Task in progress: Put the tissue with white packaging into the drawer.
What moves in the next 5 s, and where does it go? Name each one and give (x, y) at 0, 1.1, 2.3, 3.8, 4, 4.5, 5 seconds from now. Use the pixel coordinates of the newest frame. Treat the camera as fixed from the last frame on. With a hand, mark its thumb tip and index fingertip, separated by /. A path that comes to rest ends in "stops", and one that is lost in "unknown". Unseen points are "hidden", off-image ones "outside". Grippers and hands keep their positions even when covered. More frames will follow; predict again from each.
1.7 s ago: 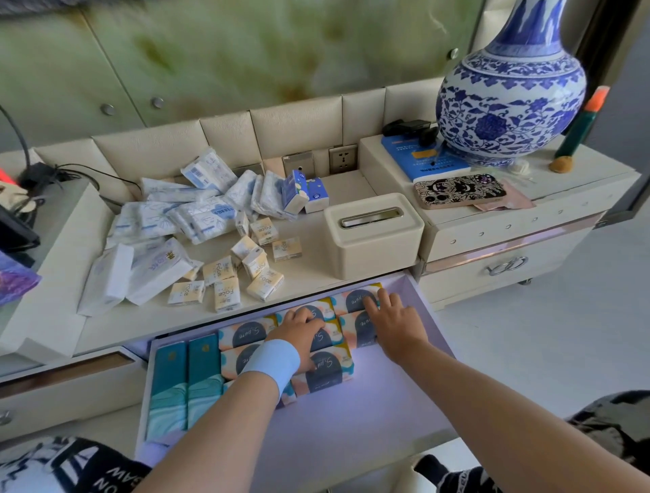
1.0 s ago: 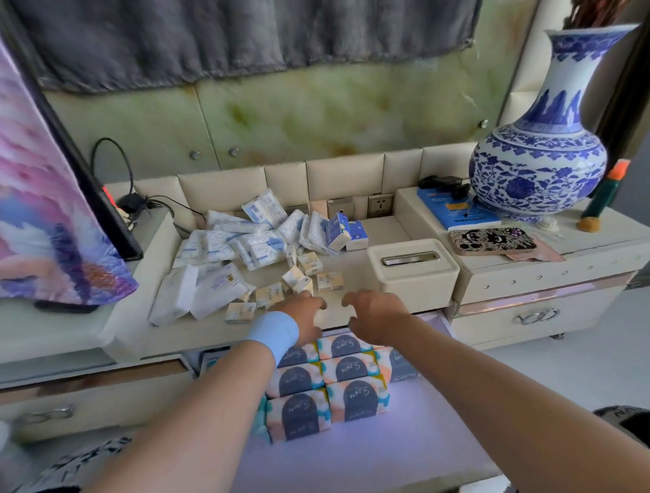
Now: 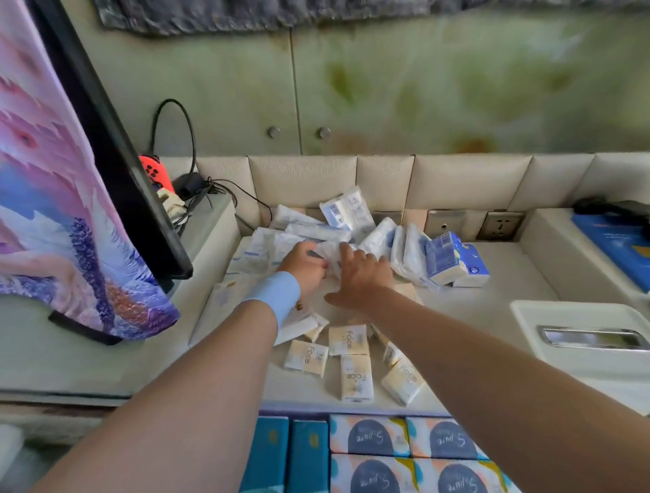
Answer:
white soft tissue pack: (218, 310) hidden (263, 331) outside outside outside outside
white soft tissue pack with gold logo: (295, 324) (280, 314) (317, 318) outside outside outside outside
left hand: (331, 271)/(328, 261) (288, 323)/(273, 285) (264, 338)/(236, 283) outside/(335, 488) outside/(348, 472) outside outside
right hand: (329, 291)/(344, 249) (302, 331)/(277, 276) (319, 312)/(332, 261) outside outside outside/(446, 491) outside/(445, 486)

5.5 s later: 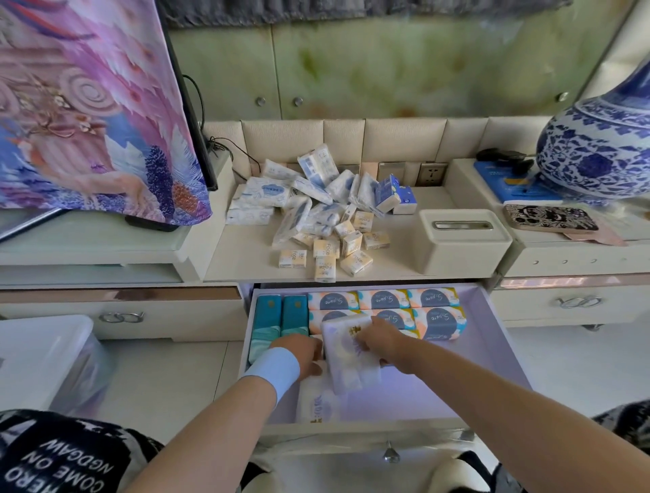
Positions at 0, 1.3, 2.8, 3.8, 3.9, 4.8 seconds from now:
white soft tissue pack with gold logo: (350, 353) (328, 336) (291, 391) (268, 394) (268, 394) (261, 379)
colorful tissue pack: (323, 319) (323, 319) (323, 319) (323, 319) (323, 319) (343, 317)
colorful tissue pack: (393, 319) (393, 319) (393, 319) (393, 319) (393, 319) (380, 315)
colorful tissue pack: (332, 347) (332, 347) (332, 347) (332, 347) (332, 347) (345, 342)
colorful tissue pack: (391, 350) (391, 350) (391, 350) (391, 350) (391, 350) (381, 340)
left hand: (318, 368)/(313, 358) (319, 353)/(313, 343) (263, 360)/(271, 323) (259, 346)/(273, 317) (266, 343)/(281, 316) (327, 352)/(333, 301)
right hand: (363, 341)/(357, 332) (340, 332)/(340, 315) (305, 381)/(305, 382) (291, 387)/(284, 385) (290, 388)/(282, 385) (394, 345)/(390, 304)

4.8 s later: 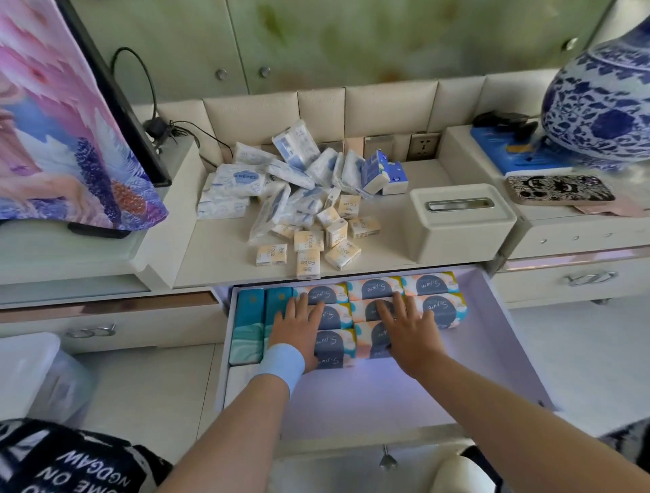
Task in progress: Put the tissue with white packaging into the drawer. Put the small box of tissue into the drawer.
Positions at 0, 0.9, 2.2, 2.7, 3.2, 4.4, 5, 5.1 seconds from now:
colorful tissue pack: (322, 294) (352, 287) stops
colorful tissue pack: (375, 289) (405, 281) (400, 281) stops
colorful tissue pack: (430, 284) (459, 276) stops
colorful tissue pack: (331, 316) (369, 307) (354, 306) stops
colorful tissue pack: (373, 310) (398, 304) (408, 302) stops
colorful tissue pack: (441, 310) (468, 302) (466, 297) stops
colorful tissue pack: (333, 348) (374, 337) (407, 333) (422, 332) (421, 334) (409, 323) stops
colorful tissue pack: (374, 340) (410, 331) (442, 327) (505, 320) (507, 323) (451, 314) stops
small cream tissue box: (342, 254) (342, 254) (342, 254) (342, 254) (342, 254) (341, 256) (343, 266) (339, 271)
left hand: (315, 356)/(319, 299) (361, 344)/(358, 289) (381, 338)/(390, 330) (396, 327)/(401, 322) (403, 333)/(407, 318) (309, 274)/(323, 253) (309, 287)/(323, 253) (308, 289)/(316, 259)
right hand: (389, 343)/(383, 298) (422, 340)/(404, 293) (455, 338)/(447, 307) (434, 342)/(444, 309) (432, 334)/(443, 307) (355, 267)/(336, 236) (347, 282)/(349, 258) (340, 286)/(352, 268)

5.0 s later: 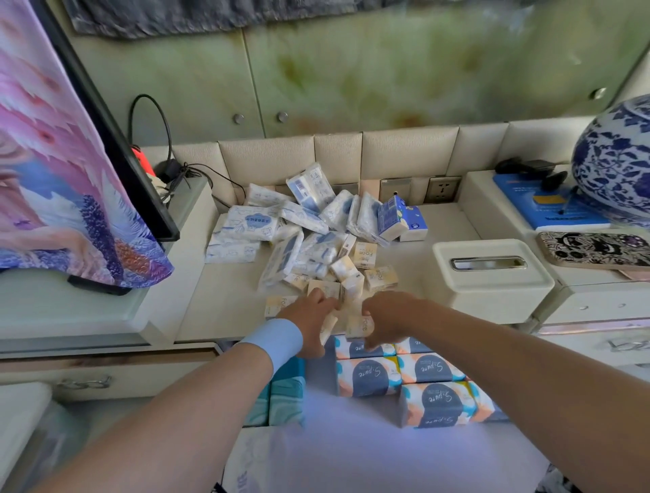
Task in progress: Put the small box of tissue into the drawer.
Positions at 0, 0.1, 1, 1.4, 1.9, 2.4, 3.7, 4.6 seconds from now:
small cream tissue box: (328, 326) (322, 329) (274, 366) (305, 380) (316, 403) hidden hidden (321, 409)
small cream tissue box: (278, 305) (278, 305) (278, 305) (278, 305) (278, 305) (278, 305) (305, 358) (318, 376)
small cream tissue box: (352, 286) (352, 286) (352, 286) (352, 286) (352, 286) (352, 286) (316, 392) hidden
left hand: (321, 350)/(336, 309) (320, 353)/(329, 316) (259, 353)/(283, 339) (307, 375)/(301, 376) (291, 394)/(303, 371) (293, 343)/(293, 343) (295, 371)/(295, 353) (314, 392)/(304, 373)
right hand: (363, 346)/(365, 316) (356, 352)/(368, 327) (327, 386)/(323, 365) (305, 389)/(302, 359) (325, 413)/(338, 391) (305, 376)/(318, 372) (327, 425)/(323, 397) (312, 389)/(323, 371)

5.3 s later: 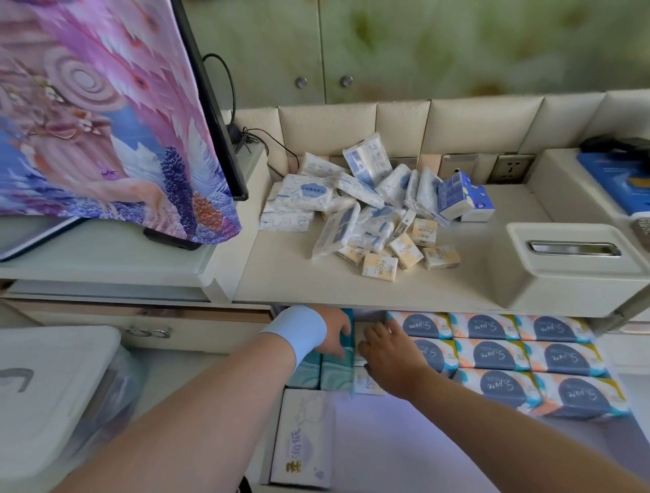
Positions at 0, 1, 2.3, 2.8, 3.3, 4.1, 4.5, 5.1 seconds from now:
small cream tissue box: (380, 267) (381, 278) hidden (369, 341) (370, 329) stops
small cream tissue box: (405, 251) (403, 248) (387, 359) (361, 379) (365, 371) (361, 374) (370, 378) (370, 378)
small cream tissue box: (441, 257) (441, 257) (441, 257) (441, 257) (441, 257) (441, 257) (431, 255) (418, 232)
left hand: (347, 351)/(349, 326) (370, 295)/(379, 279) (360, 357)/(366, 352) (345, 353)/(360, 343) (332, 360)/(354, 342) (357, 339)/(361, 329) (373, 256)/(378, 251) (350, 271)/(361, 250)
right hand: (372, 366)/(371, 351) (401, 269)/(406, 259) (402, 384)/(402, 364) (388, 393)/(367, 365) (368, 407)/(371, 383) (361, 370)/(370, 368) (442, 279)/(431, 248) (422, 243)/(429, 221)

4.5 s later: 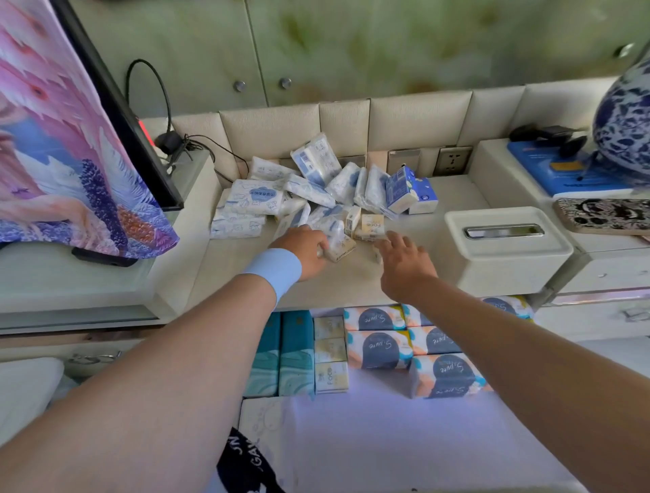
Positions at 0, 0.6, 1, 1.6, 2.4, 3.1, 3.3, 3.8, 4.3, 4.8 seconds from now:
small cream tissue box: (310, 254) (317, 254) (314, 270) (308, 290) (296, 349) (336, 367) (336, 367) (334, 338) (323, 323) (323, 323)
small cream tissue box: (381, 249) (367, 228) (360, 235) (347, 289) (323, 345) (354, 350) (354, 349) (351, 352) (324, 373) (326, 371)
left hand: (322, 255)/(327, 250) (303, 272)/(314, 250) (301, 276)/(310, 251) (308, 303)/(298, 294) (295, 360)/(294, 332) (333, 372)/(334, 343) (334, 380)/(344, 337) (326, 358)/(328, 334) (289, 355)/(309, 334) (309, 322)/(312, 304)
right hand: (390, 272)/(379, 242) (370, 238)/(376, 216) (354, 244)/(358, 227) (353, 300)/(354, 284) (317, 346)/(323, 330) (358, 363)/(349, 332) (358, 366)/(347, 333) (353, 368)/(345, 341) (330, 396)/(336, 362) (315, 359)/(328, 353)

